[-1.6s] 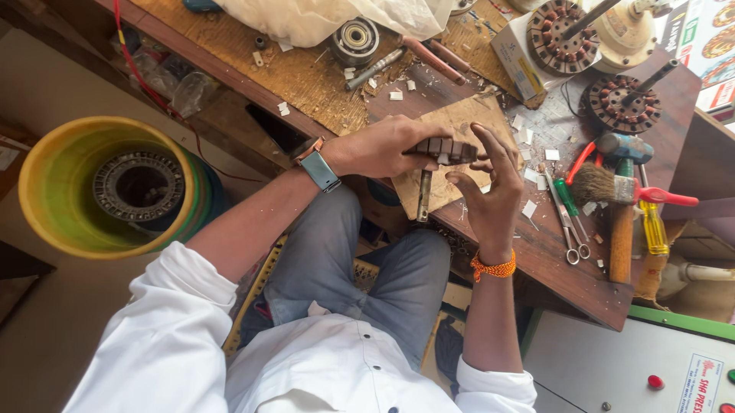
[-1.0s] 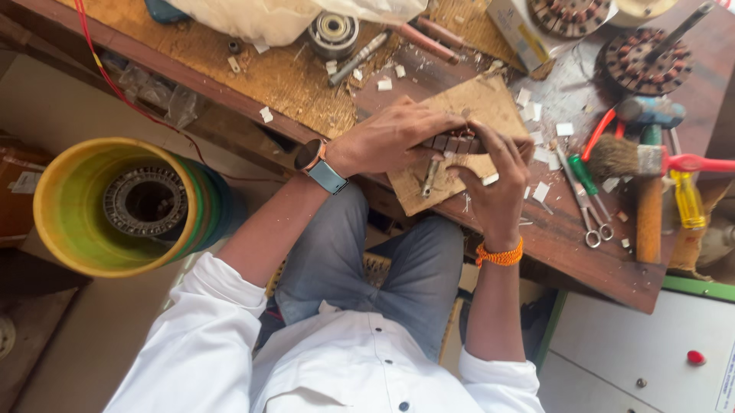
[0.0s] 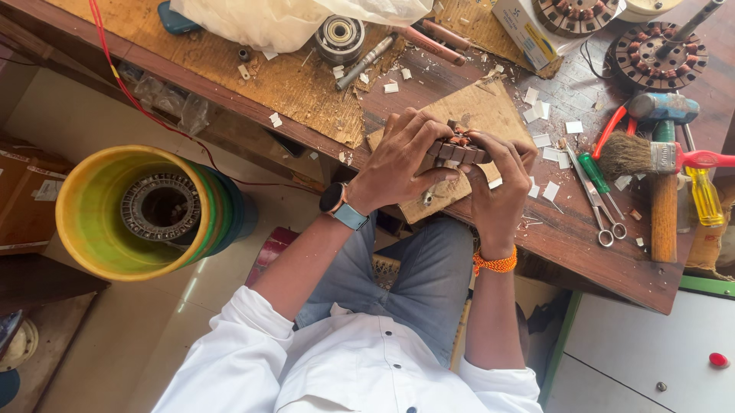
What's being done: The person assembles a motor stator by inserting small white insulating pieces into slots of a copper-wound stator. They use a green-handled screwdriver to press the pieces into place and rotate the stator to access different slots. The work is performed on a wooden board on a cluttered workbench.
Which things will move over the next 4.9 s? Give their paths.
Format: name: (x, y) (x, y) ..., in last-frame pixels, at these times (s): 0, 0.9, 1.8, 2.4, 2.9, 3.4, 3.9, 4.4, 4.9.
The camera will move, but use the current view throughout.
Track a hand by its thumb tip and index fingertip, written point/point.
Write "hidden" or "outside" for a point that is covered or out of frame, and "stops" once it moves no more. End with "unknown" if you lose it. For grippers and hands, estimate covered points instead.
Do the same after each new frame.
copper-wound stator with shaft: (459, 149) (451, 153) (450, 155) (447, 157) (451, 151) (448, 151) (449, 153) (453, 150) (454, 150)
green-handled screwdriver: (598, 181) (598, 181) (598, 181) (598, 181) (598, 181) (592, 178) (660, 181) (534, 176) (506, 189)
left hand: (458, 179)/(448, 133) (448, 176)/(439, 139) (442, 177)/(442, 141) (441, 178)/(440, 144) (435, 182)/(441, 142) (442, 180)/(449, 140) (451, 177)/(447, 147) (454, 181)/(461, 127) (455, 180)/(474, 144)
right hand: (455, 164)/(474, 135) (450, 163)/(463, 144) (453, 171)/(469, 146) (451, 172)/(464, 155) (506, 167)/(528, 147) (591, 192)/(610, 164) (677, 183)/(670, 176) (524, 167)/(565, 171) (485, 178)/(531, 178)

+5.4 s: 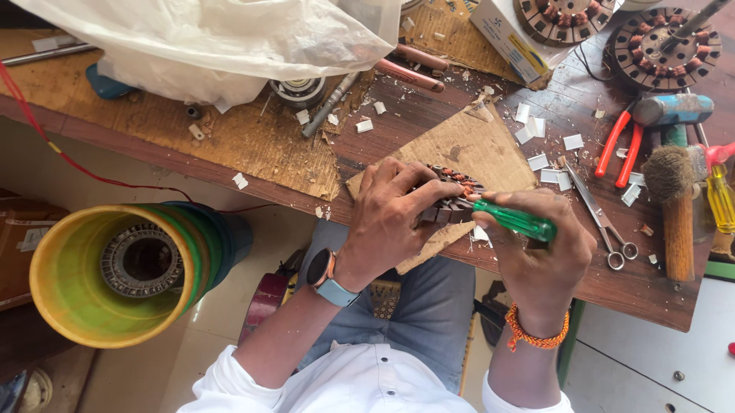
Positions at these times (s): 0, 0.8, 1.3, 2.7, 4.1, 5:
copper-wound stator with shaft: (446, 194) (447, 195) (438, 174) (433, 178) (418, 178) (419, 178)
green-handled screwdriver: (508, 217) (555, 267) (519, 242) (489, 244) (657, 238) (657, 238)
small white insulating piece: hidden hidden hidden hidden (510, 226) (458, 273)
left hand: (449, 221)/(461, 188) (431, 209)/(457, 167) (428, 186)/(468, 164) (418, 199)/(454, 171) (401, 202)/(409, 173) (451, 302)/(454, 274)
right hand: (478, 216)/(509, 206) (554, 265)/(576, 254) (501, 230)/(532, 231) (453, 223)/(472, 218) (512, 234)/(516, 219) (466, 278)/(473, 267)

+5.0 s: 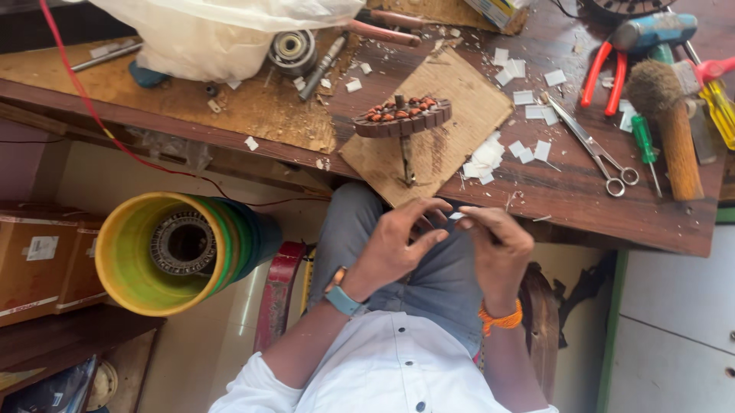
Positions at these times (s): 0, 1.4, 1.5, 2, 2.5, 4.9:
small white insulating piece: (456, 216) (433, 218) (429, 219) (433, 217) (422, 227) hidden
left hand: (446, 235)/(448, 209) (431, 228)/(433, 211) (430, 219)/(432, 211) (429, 222)/(426, 212) (419, 230)/(417, 227) (384, 230)/(370, 235)
right hand: (465, 220)/(469, 207) (440, 216)/(439, 216) (441, 223)/(442, 216) (436, 217)/(441, 217) (428, 228)/(433, 220) (358, 237)/(362, 231)

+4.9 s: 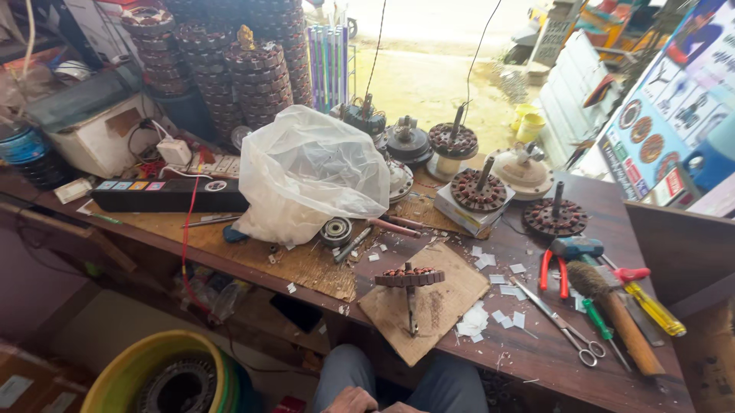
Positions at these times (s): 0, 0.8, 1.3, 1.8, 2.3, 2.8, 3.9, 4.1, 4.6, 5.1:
copper-wound stator with shaft: (409, 278) (409, 278) (409, 278) (409, 278) (418, 284) (420, 286) (430, 285) stops
small white insulating piece: hidden outside outside outside (437, 305) hidden (446, 290) (441, 293) (442, 286) (446, 291)
left hand: (390, 390)/(376, 399) outside outside outside (423, 300)/(435, 264) (417, 295)/(424, 274) (436, 293)/(431, 271) (435, 295)/(429, 272) (440, 297)/(444, 265) (434, 296)/(440, 277)
right hand: (362, 404)/(366, 401) outside outside outside (443, 306)/(445, 300) (427, 316)/(429, 315) (453, 292)/(455, 286) (452, 294)/(449, 289) (449, 288)/(448, 280) (453, 292)/(454, 287)

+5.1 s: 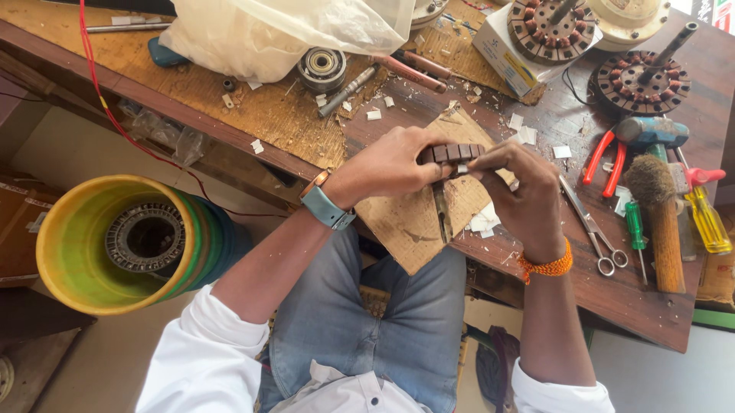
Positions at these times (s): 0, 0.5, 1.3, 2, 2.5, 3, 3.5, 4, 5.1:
small white insulating piece: (463, 169) (468, 180) (445, 174) (458, 172) (458, 172) (459, 178) (461, 172) (463, 172) (461, 167)
left hand: (445, 172)/(458, 147) (442, 174)/(457, 147) (438, 161)/(438, 134) (449, 174)/(450, 146) (446, 178)/(469, 140) (453, 184)/(463, 159) stops
right hand: (472, 170)/(476, 165) (473, 181)/(481, 180) (456, 170)/(463, 169) (469, 171)/(471, 166) (467, 174)/(469, 163) (469, 184)/(470, 182) (475, 180)/(471, 172) (479, 180)/(474, 173) (474, 179)/(462, 170)

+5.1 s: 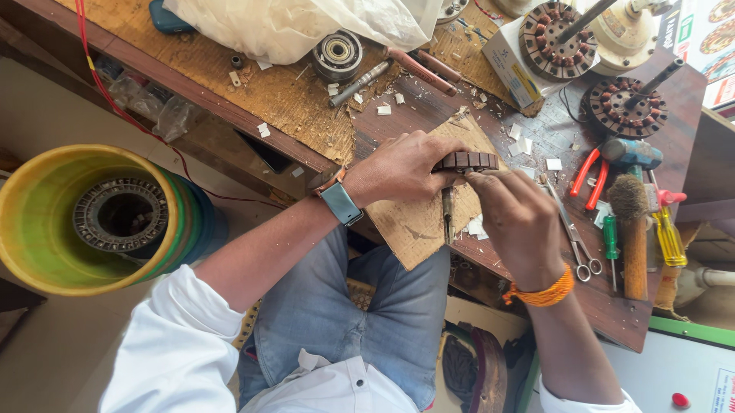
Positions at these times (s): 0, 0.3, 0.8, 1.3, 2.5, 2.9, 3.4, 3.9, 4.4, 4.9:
copper-wound stator with shaft: (462, 162) (464, 162) (447, 205) (442, 202) (443, 210) (440, 204) (449, 203) (443, 197) stops
small white insulating piece: (512, 217) (512, 217) (512, 217) (512, 217) (512, 217) (512, 217) (512, 217) (500, 250) (526, 291) (462, 283)
left hand: (456, 179)/(466, 160) (458, 179)/(464, 162) (433, 219)/(461, 185) (431, 227)/(437, 179) (437, 234)/(433, 200) (433, 226)/(428, 188) (437, 215)/(451, 195) (426, 224)/(447, 168) (410, 230)/(416, 216) (457, 280)/(457, 274)
right hand: (478, 184)/(470, 174) (478, 190)/(470, 173) (449, 214)/(473, 190) (438, 220)/(462, 188) (441, 221)/(461, 208) (491, 238)/(506, 223) (503, 235)/(517, 218) (484, 274)/(499, 251) (526, 292)/(530, 288) (460, 281)/(462, 280)

